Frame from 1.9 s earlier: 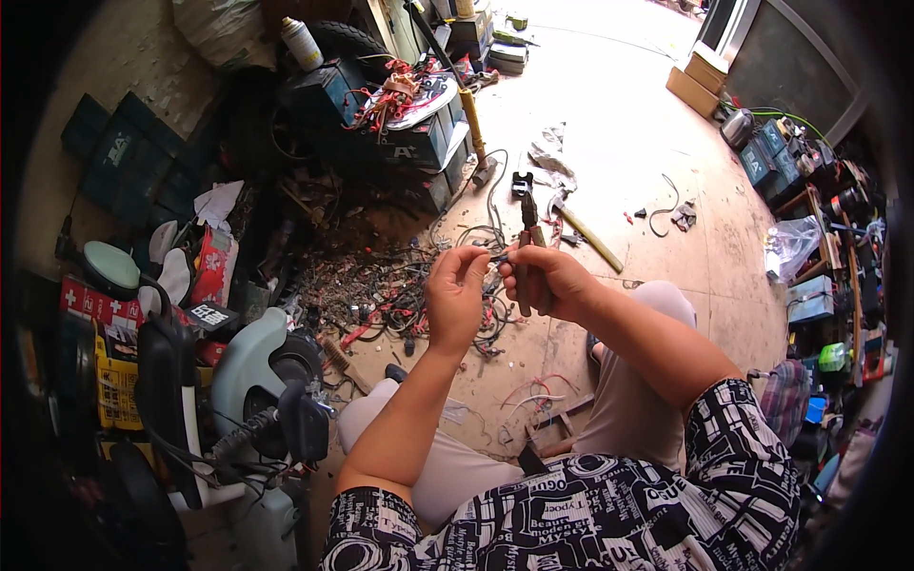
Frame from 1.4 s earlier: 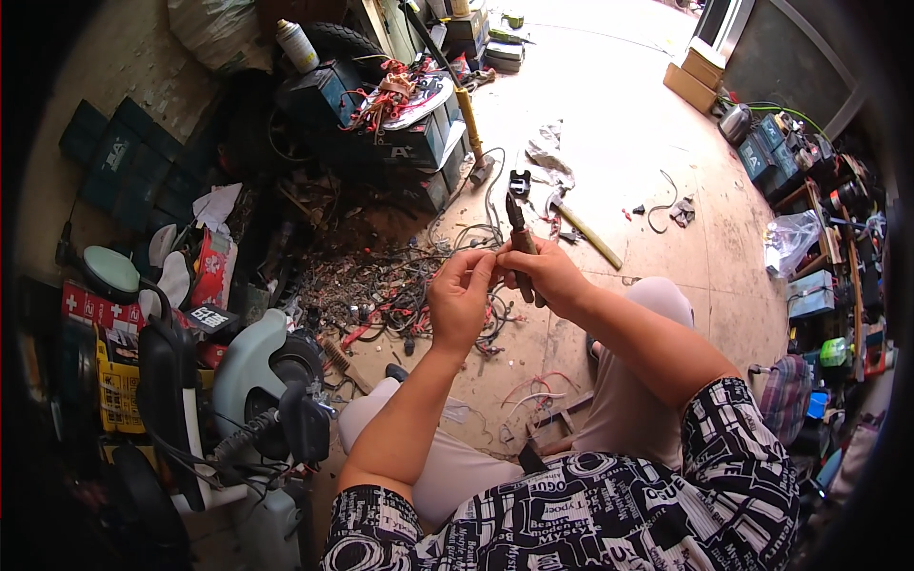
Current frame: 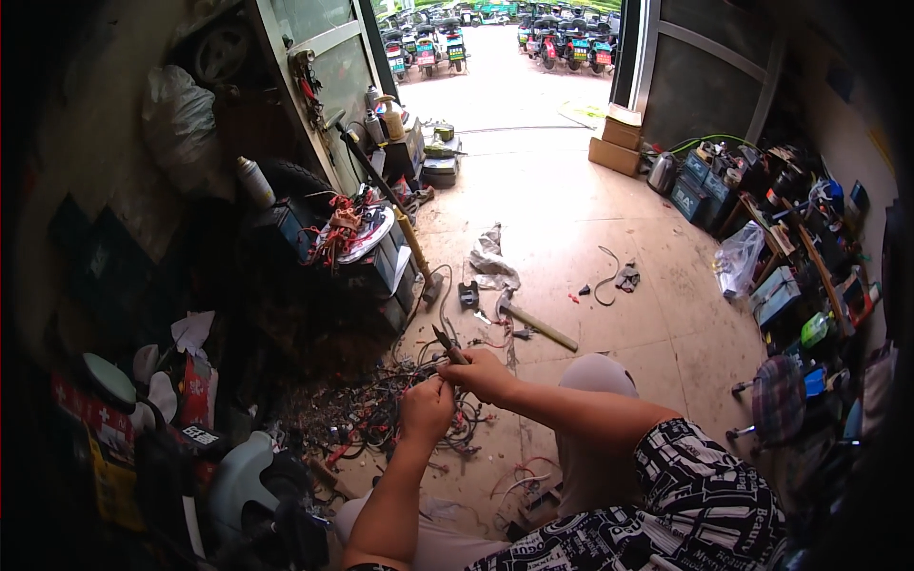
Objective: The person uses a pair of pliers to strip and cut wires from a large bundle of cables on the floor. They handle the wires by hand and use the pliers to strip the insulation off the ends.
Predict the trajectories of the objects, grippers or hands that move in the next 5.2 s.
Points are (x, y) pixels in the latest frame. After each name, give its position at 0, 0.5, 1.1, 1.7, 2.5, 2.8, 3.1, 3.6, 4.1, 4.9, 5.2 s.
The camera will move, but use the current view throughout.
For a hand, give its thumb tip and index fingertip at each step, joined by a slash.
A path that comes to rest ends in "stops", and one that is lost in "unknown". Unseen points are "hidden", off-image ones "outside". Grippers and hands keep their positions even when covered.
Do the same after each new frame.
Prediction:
red-handled pliers: (453, 351) (465, 348) (474, 326) (447, 343) (446, 356) (447, 335) (447, 329) (461, 336) (460, 337) (452, 335) (452, 337)
black sheathed cable: (437, 371) (445, 369) (452, 354) (435, 375) (433, 366) (432, 348) (431, 349) (451, 359) (441, 353) (428, 338) (433, 341)
left hand: (446, 377)/(446, 385) (466, 382)/(455, 394) (454, 372)/(451, 367) (429, 368)/(442, 365) (426, 365)/(432, 379) (428, 353)/(433, 375) (433, 354)/(439, 373) (455, 362)/(461, 383) (442, 370)/(436, 352) (424, 343)/(439, 348) (430, 344)/(444, 352)
right hand: (442, 369)/(450, 375) (446, 364)/(457, 372) (458, 327)/(462, 340) (434, 359)/(440, 365) (436, 367)/(447, 370) (433, 346)/(440, 358) (432, 343)/(438, 354) (447, 342)/(448, 358) (445, 336)/(448, 352) (444, 337)/(433, 350) (441, 344)/(441, 354)

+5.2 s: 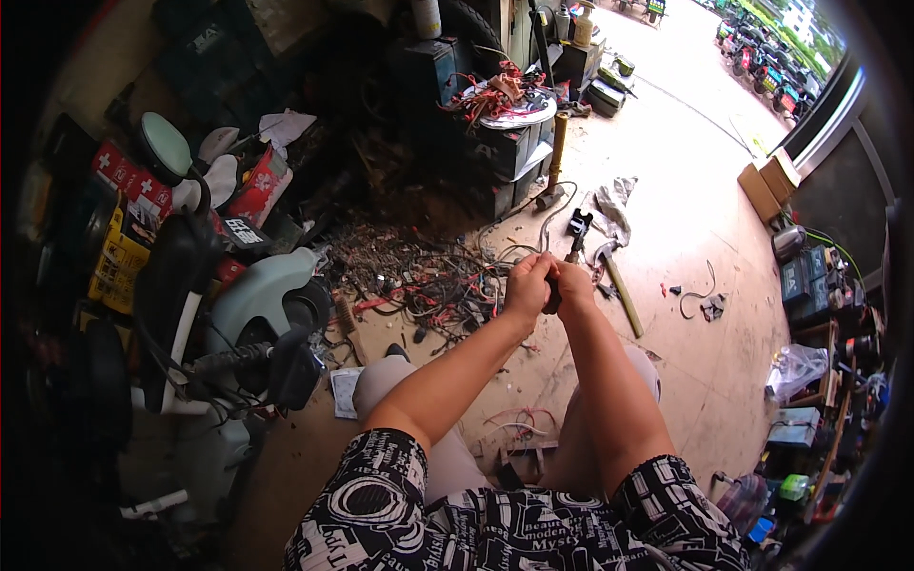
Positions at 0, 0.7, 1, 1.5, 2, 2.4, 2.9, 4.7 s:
red-handled pliers: (571, 258) (572, 277) (571, 321) (537, 336) (546, 362) (560, 390) stops
black sheathed cable: (547, 251) (549, 287) (548, 322) (523, 349) (497, 361) (526, 346) (542, 354) (575, 300)
left hand: (546, 252)/(555, 268) (546, 305)/(546, 316) (547, 330)/(551, 350) (519, 356)/(524, 371) (470, 349)/(481, 361) (518, 345)/(525, 360) (545, 356)/(548, 373) (540, 325)/(540, 315)
right hand: (549, 257)/(544, 266) (551, 272)/(546, 287) (549, 309)/(546, 323) (519, 337)/(519, 347) (535, 366)/(545, 365) (533, 340)/(522, 350) (549, 334)/(552, 337) (704, 205)/(678, 215)

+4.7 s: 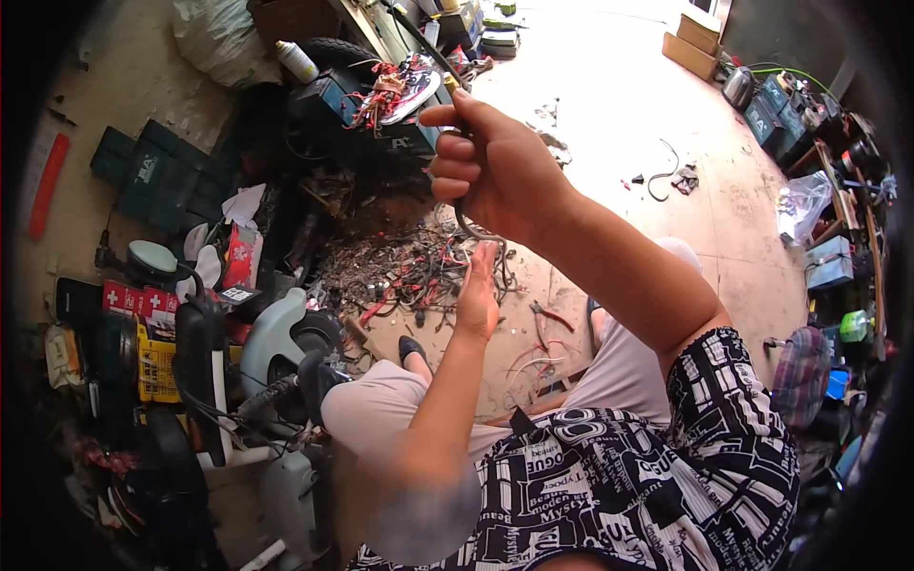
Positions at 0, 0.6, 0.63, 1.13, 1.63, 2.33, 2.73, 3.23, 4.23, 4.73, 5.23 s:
black sheathed cable: (464, 223) (486, 227) (478, 225) (484, 252) (526, 250) (589, 214) (586, 177) (570, 227) (524, 296) (534, 283) (528, 299)
left hand: (476, 260)/(487, 253) (536, 278)/(545, 275) (532, 276)/(542, 271) (485, 256)/(503, 250) (502, 239)/(510, 263) (368, 425)/(377, 463) (251, 394)/(267, 430) (384, 278)/(403, 294) (496, 314)/(510, 319) (494, 329)/(500, 347) (480, 333)/(482, 353)
right hand: (467, 90)/(436, 115) (546, 120)/(515, 124) (548, 127)/(515, 126) (494, 255)/(498, 254) (542, 217)/(537, 218) (661, 121)/(650, 129) (674, 99)/(666, 103) (670, 170)/(662, 171) (620, 222)/(604, 221) (542, 296)/(546, 298) (513, 325)/(535, 332)

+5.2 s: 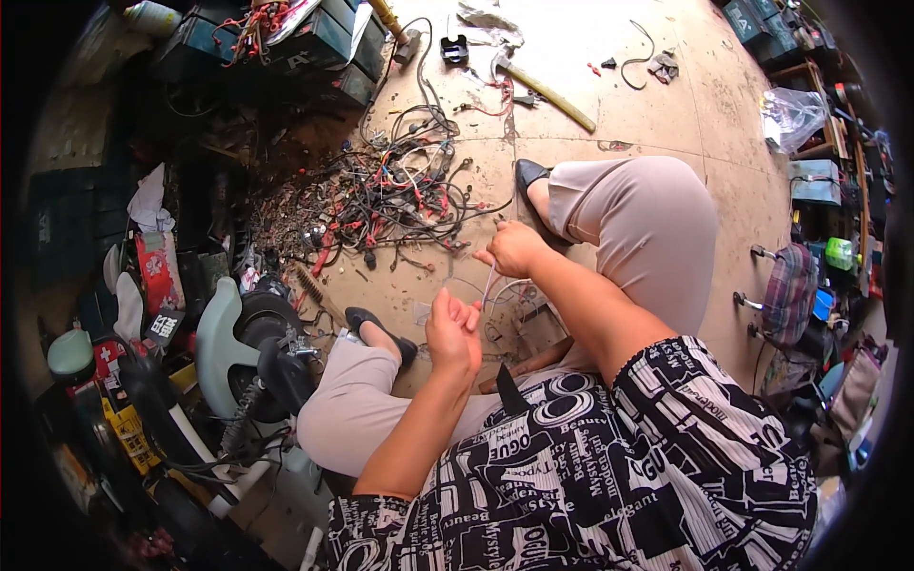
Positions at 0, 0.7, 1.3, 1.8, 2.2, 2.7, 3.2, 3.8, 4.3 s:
black sheathed cable: (493, 228) (465, 325) (486, 444) (452, 310) (427, 254) (430, 240) (342, 189) (322, 281) (373, 245)
left hand: (441, 290)/(450, 317) (419, 419)/(422, 452) unknown
right hand: (478, 258)/(505, 260) (464, 351)/(501, 336) (237, 528)/(247, 464) (409, 268)/(405, 248) (408, 206)/(404, 206) (444, 234)/(458, 251) (373, 185)/(365, 194) (368, 289)/(372, 295) (381, 243)/(381, 250)

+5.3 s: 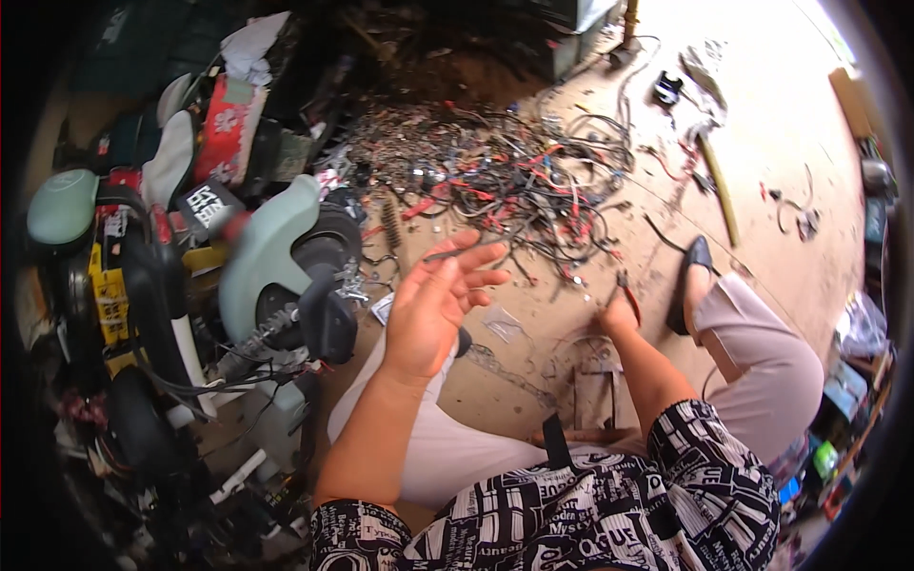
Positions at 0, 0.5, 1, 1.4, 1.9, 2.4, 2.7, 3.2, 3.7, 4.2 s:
red-handled pliers: (624, 291) (636, 273) (665, 165) (578, 240) (579, 253) (569, 246) (565, 245) (574, 242) stops
black sheathed cable: (460, 250) (461, 236) (501, 229) (524, 217) (546, 225) (539, 235) (535, 236) (543, 231) (546, 229) (539, 239)
left hand: (451, 260)/(475, 237) (473, 242)/(479, 231) (504, 214)/(494, 214) (513, 212)/(532, 203) (532, 221)/(536, 202) (527, 230)/(538, 216) (525, 233)/(538, 219) (534, 234)/(541, 221) (536, 237)/(541, 221) (537, 240)/(540, 234)
right hand: (604, 307)/(620, 291) (628, 280)/(632, 283) (672, 196)/(649, 183) (613, 268)/(560, 252) (581, 299)/(592, 270) (573, 297)/(584, 267) (573, 293)/(584, 267) (581, 292)/(590, 261) (579, 284)/(591, 255) (582, 278)/(599, 240)

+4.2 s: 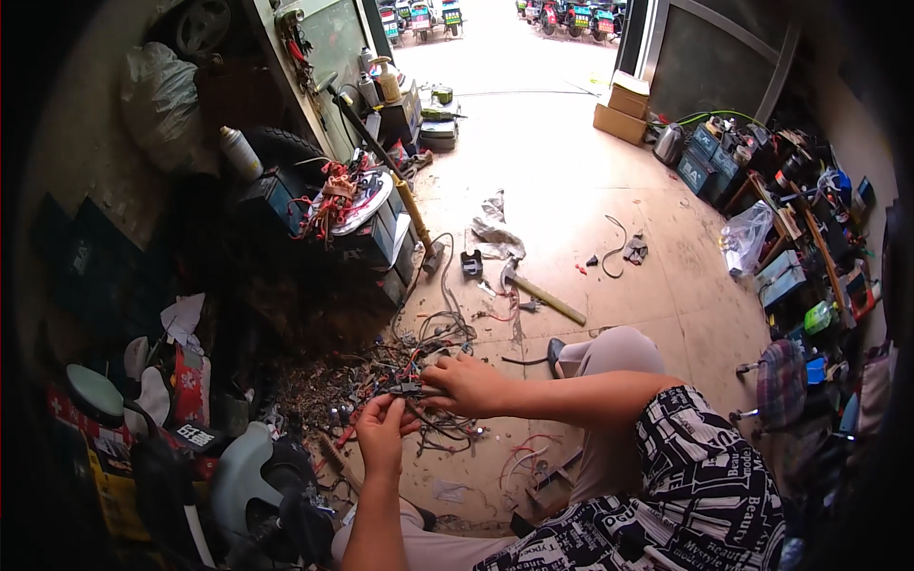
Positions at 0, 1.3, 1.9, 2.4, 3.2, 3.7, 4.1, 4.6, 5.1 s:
red-handled pliers: (416, 390) (468, 422) (445, 418) (446, 401) (451, 360) (442, 390) stops
black sheathed cable: (397, 398) (442, 436) (444, 432) (435, 417) (431, 392) (413, 389) (413, 387) (407, 392) (404, 391)
left hand: (397, 400)/(399, 397) (430, 444)/(428, 437) (447, 438)/(450, 438) (444, 418)/(449, 424) (423, 401)/(430, 399) (404, 392)/(406, 386) (403, 391)/(407, 385) (396, 395)/(405, 392) (387, 392)/(398, 395)
right hand: (429, 405)/(431, 382) (474, 428)/(490, 423) (459, 433)/(462, 421) (456, 412)/(459, 398) (444, 382)/(448, 382) (447, 402)/(456, 394) (437, 404)/(448, 397) (443, 396)/(452, 386) (444, 401)/(450, 382)

